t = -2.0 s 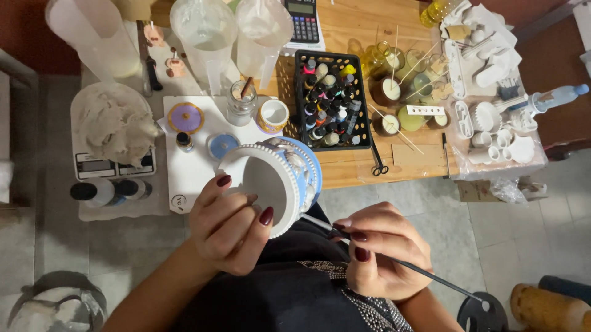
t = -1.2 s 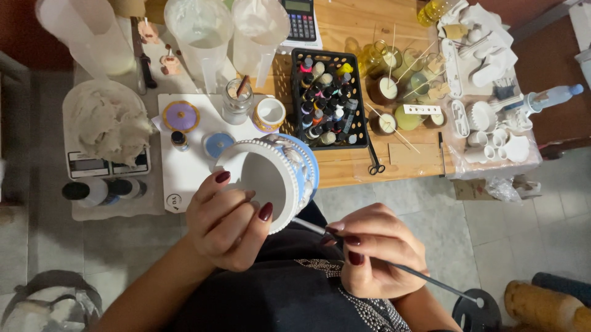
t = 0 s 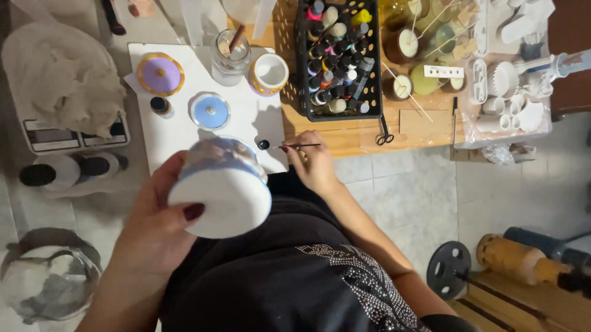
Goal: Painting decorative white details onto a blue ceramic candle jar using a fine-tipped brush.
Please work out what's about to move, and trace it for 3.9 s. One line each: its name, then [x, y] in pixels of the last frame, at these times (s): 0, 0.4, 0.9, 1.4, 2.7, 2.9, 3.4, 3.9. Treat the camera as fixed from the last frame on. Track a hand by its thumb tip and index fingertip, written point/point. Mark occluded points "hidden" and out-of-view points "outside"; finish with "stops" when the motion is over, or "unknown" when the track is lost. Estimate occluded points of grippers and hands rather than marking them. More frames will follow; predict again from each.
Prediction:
blue and white ceramic jar: [222, 187] [210, 163] [215, 155] [270, 151] [296, 179] [296, 179] [294, 177] [293, 175]
long black fine-tipped paintbrush: [297, 146] [287, 147] [287, 149] [425, 159] outside outside [440, 330] [443, 320]
left hand: [198, 209]/[202, 156] [201, 186]/[186, 147] [220, 183]/[191, 142] [285, 194]/[260, 185] [303, 212]/[290, 240] [303, 214]/[291, 241] [301, 212]/[287, 239] [299, 210]/[286, 236]
right hand: [288, 150]/[288, 144] [274, 147]/[274, 141] [274, 149]/[275, 145] [420, 165]/[427, 157] [391, 303]/[403, 293] [392, 302]/[404, 292] [390, 297]/[399, 290] [391, 295]/[398, 284]

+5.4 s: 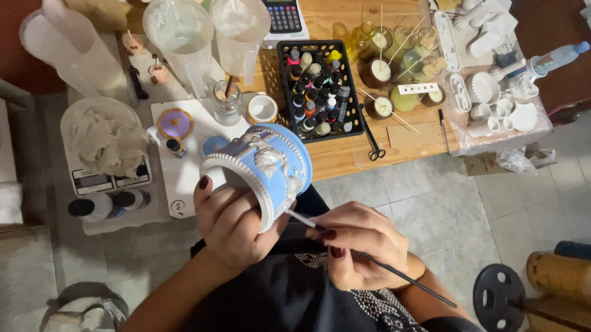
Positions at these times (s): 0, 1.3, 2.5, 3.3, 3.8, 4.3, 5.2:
blue and white ceramic jar: [260, 172] [265, 174] [283, 186] [282, 187] [281, 186] [281, 187] [283, 198]
long black fine-tipped paintbrush: [371, 259] [371, 252] [380, 233] [377, 240] [374, 237] [379, 236] [382, 180]
left hand: [282, 199]/[263, 206] [294, 202]/[260, 197] [298, 216]/[255, 165] [298, 216]/[253, 167] [297, 212]/[251, 168] [296, 213]/[250, 168] [299, 235]/[276, 176]
right hand: [330, 244]/[329, 234] [334, 232]/[333, 224] [343, 209]/[350, 210] [342, 211]/[351, 210] [336, 217]/[345, 216] [335, 219]/[346, 219] [339, 185]/[341, 186]

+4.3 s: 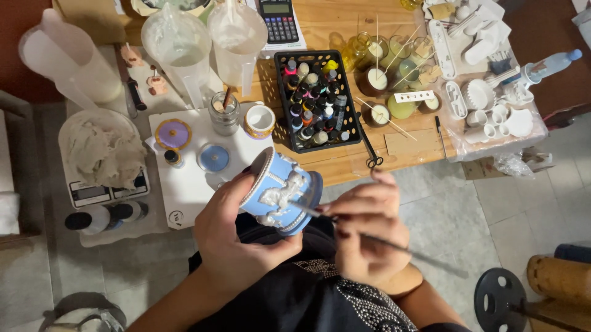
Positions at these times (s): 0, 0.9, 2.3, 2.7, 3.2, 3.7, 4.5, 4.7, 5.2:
long black fine-tipped paintbrush: [379, 240] [381, 185] [386, 214] [384, 221] [387, 219] [391, 221] [390, 241] [390, 234] [385, 242]
left hand: [296, 218]/[249, 174] [299, 239]/[276, 181] [297, 237]/[276, 181] [295, 236]/[274, 179] [298, 237]/[276, 181] [298, 239]/[276, 181] [294, 225]/[253, 175] [294, 225]/[253, 177] [292, 219]/[254, 180]
right hand: [335, 224]/[345, 223] [338, 190]/[340, 191] [333, 204]/[339, 200] [336, 210]/[342, 203] [340, 207]/[344, 199] [342, 208]/[345, 197] [345, 226]/[351, 212] [346, 221]/[351, 212] [335, 230]/[344, 214]

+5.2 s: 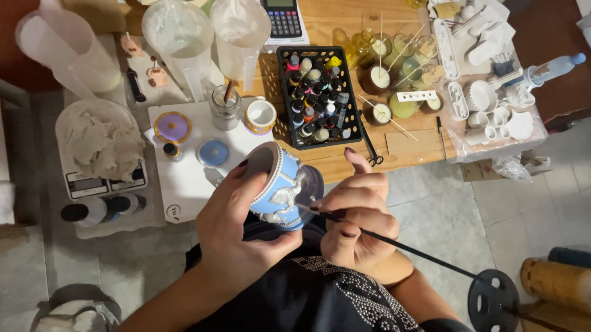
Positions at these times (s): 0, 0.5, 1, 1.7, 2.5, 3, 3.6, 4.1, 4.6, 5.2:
long black fine-tipped paintbrush: [392, 243] [394, 237] [392, 256] [394, 250] [394, 252] [385, 273] [390, 272] [395, 269] [400, 251] [396, 261]
left hand: [295, 216]/[260, 175] [297, 218]/[268, 183] [290, 217]/[272, 209] [290, 218]/[275, 213] [293, 223]/[277, 217] [280, 220]/[281, 214] stops
right hand: [342, 229]/[351, 213] [353, 231]/[355, 211] [360, 247]/[369, 227] [360, 250]/[369, 230] [359, 252]/[369, 231] [364, 269]/[352, 250] [368, 266]/[362, 237] [365, 258]/[360, 239] [376, 244]/[379, 224] [364, 254]/[368, 232]

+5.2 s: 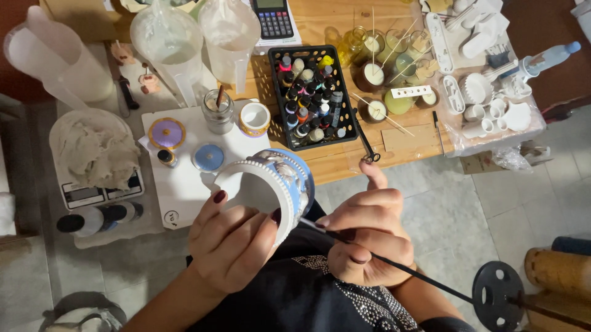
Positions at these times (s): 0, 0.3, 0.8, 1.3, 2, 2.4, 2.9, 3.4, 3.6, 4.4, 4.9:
blue and white ceramic jar: [266, 193] [264, 192] [213, 194] [209, 191] [216, 185] [222, 186] [252, 182] [271, 194] [273, 193] [275, 197] [277, 199]
long black fine-tipped paintbrush: [388, 262] [385, 257] [312, 172] [267, 178] [269, 180] [283, 170] [403, 202] [375, 261] [375, 263] [370, 273] [375, 277]
left hand: [272, 222]/[274, 219] [274, 221]/[272, 219] [231, 233]/[180, 186] [228, 224]/[185, 184] [234, 219]/[193, 179] [237, 221]/[198, 178] [261, 226]/[240, 200] [280, 233]/[243, 177] [283, 233]/[239, 178] [286, 237]/[239, 184] [283, 236]/[240, 195]
right hand: [355, 256]/[359, 232] [361, 250]/[354, 242] [291, 176]/[292, 175] [257, 182]/[258, 178] [258, 187]/[257, 182] [270, 178]/[269, 174] [406, 208]/[407, 201] [339, 237]/[351, 241] [336, 236]/[346, 242] [337, 247]/[346, 251] [344, 249]/[352, 256]

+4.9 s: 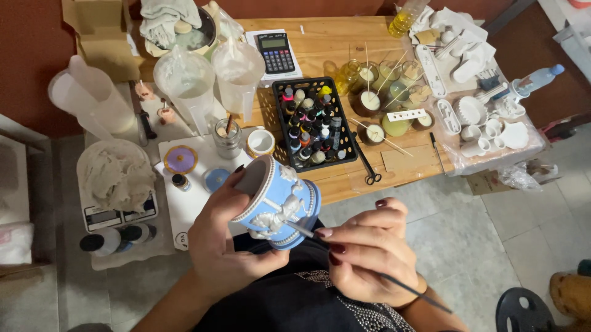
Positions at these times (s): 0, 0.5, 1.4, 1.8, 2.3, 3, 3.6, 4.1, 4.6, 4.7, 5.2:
blue and white ceramic jar: [277, 202] [260, 194] [257, 200] [256, 202] stops
long black fine-tipped paintbrush: [368, 267] [394, 275] [380, 265] [387, 254] [388, 259] [357, 198] [365, 208] [384, 252] [379, 257] stops
left hand: [285, 238]/[243, 196] [258, 221]/[261, 221] [258, 224]/[256, 231] [260, 224]/[260, 233] stops
right hand: [339, 244]/[344, 246] [354, 247]/[365, 246] [340, 248]/[349, 245] [344, 241]/[348, 239] [345, 243]/[351, 239] [347, 204]/[340, 202] [346, 217]/[346, 208] [347, 238]/[354, 239] stops

